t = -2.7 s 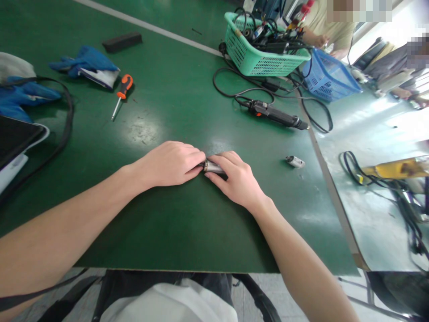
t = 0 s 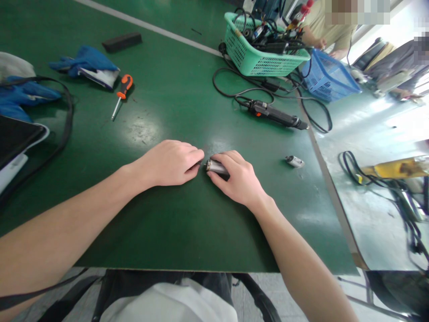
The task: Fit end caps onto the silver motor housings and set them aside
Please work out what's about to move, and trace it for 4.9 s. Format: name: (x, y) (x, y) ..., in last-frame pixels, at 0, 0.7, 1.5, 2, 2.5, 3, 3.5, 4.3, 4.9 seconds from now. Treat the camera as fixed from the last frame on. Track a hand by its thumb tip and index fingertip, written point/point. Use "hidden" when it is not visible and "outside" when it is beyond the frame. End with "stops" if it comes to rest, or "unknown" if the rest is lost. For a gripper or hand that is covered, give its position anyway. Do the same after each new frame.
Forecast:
silver cylindrical motor housing: (217, 166) (217, 166) (262, 157) (278, 153) (280, 152) (229, 147) (209, 157) (206, 147) (206, 148)
silver cylindrical motor housing: (295, 161) (295, 161) (295, 161) hidden hidden hidden hidden (215, 165) (212, 171)
left hand: (197, 164)/(193, 165) (200, 166)/(195, 165) (200, 166)/(193, 162) (198, 164)/(194, 165) (197, 165)/(192, 165) (198, 159)/(198, 154) (202, 162)/(203, 152) (195, 151)/(199, 142) (195, 153)/(199, 143)
right hand: (211, 172)/(209, 162) (211, 172)/(209, 162) (226, 170)/(210, 166) (271, 154)/(267, 146) (279, 150)/(278, 149) (229, 154)/(228, 141) (212, 167)/(210, 152) (218, 171)/(208, 160) (212, 175)/(206, 169)

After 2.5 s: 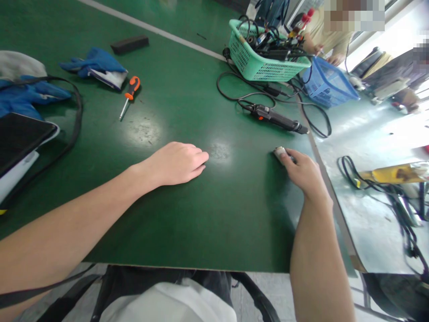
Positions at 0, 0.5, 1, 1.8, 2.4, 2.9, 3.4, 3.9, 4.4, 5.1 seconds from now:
silver cylindrical motor housing: (282, 155) (235, 149) (215, 158) (212, 149) (211, 150) (213, 146) (221, 95) stops
left hand: (202, 165)/(197, 166) (203, 159)/(203, 154) (207, 162)/(208, 153) (201, 152)/(204, 143) (201, 153)/(205, 144) (204, 156)/(207, 147) (207, 173)/(202, 171) (208, 172)/(201, 171) (207, 172)/(201, 171) (206, 168)/(199, 167)
right hand: (281, 152)/(280, 152) (233, 156)/(232, 143) (217, 168)/(215, 154) (223, 172)/(213, 161) (217, 176)/(212, 169) (217, 176)/(211, 169) (217, 176)/(211, 171) (216, 176)/(211, 170) (216, 175)/(211, 168) (217, 174)/(214, 167)

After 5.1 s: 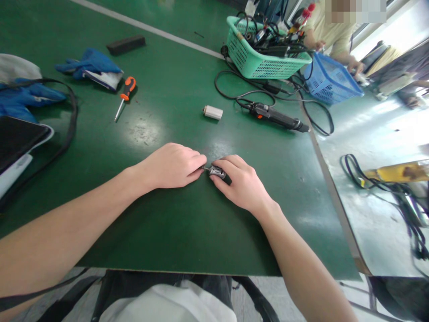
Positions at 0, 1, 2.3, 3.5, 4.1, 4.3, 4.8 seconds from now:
silver cylindrical motor housing: (213, 113) (213, 113) (213, 113) (213, 113) (213, 113) (206, 89) (206, 129)
silver cylindrical motor housing: (217, 172) (219, 172) (264, 163) (287, 162) stops
left hand: (202, 169)/(196, 168) (202, 170)/(196, 170) (204, 173)/(193, 169) (199, 160)/(197, 158) (196, 159)/(194, 160) stops
right hand: (214, 175)/(210, 168) (218, 175)/(210, 167) (264, 165)/(256, 159) (216, 162)/(209, 151) (212, 132)/(209, 130) (210, 99)/(208, 90) (211, 133)/(207, 126)

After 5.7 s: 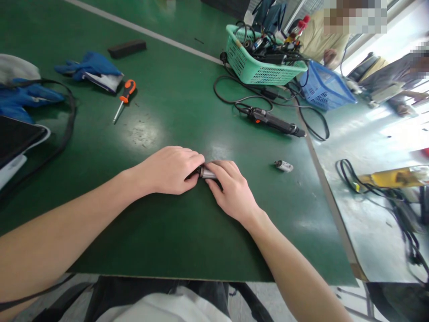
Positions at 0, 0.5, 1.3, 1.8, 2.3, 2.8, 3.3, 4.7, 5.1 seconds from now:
silver cylindrical motor housing: (209, 173) (212, 174) (213, 174) (215, 174) (215, 174) (215, 173) (215, 174) (284, 186) (300, 155)
right hand: (211, 179)/(200, 166) (207, 179)/(205, 168) (210, 179)/(204, 167) (212, 178)/(207, 167) (212, 178)/(207, 167) (212, 178)/(207, 168) (212, 178)/(207, 168) (283, 191)/(277, 179) (296, 159)/(290, 146)

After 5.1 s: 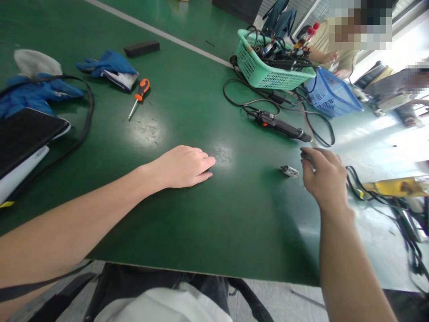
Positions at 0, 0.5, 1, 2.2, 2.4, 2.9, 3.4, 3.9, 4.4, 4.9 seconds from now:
silver cylindrical motor housing: (308, 158) (289, 158) hidden (224, 151) stops
silver cylindrical motor housing: (290, 171) (290, 171) hidden (222, 174) (225, 173) (226, 173) stops
left hand: (210, 174)/(203, 169) (209, 174)/(203, 169) (206, 163)/(199, 164) (202, 157)/(216, 145) (203, 156)/(215, 147) (206, 174)/(203, 175) (210, 173)/(204, 174) (211, 176)/(206, 176) stops
right hand: (304, 162)/(299, 149) (290, 160)/(283, 154) (237, 150)/(230, 148) (221, 179)/(217, 173) (221, 180)/(217, 172) (222, 179)/(217, 171) (221, 179)/(218, 170) (219, 180)/(216, 172) stops

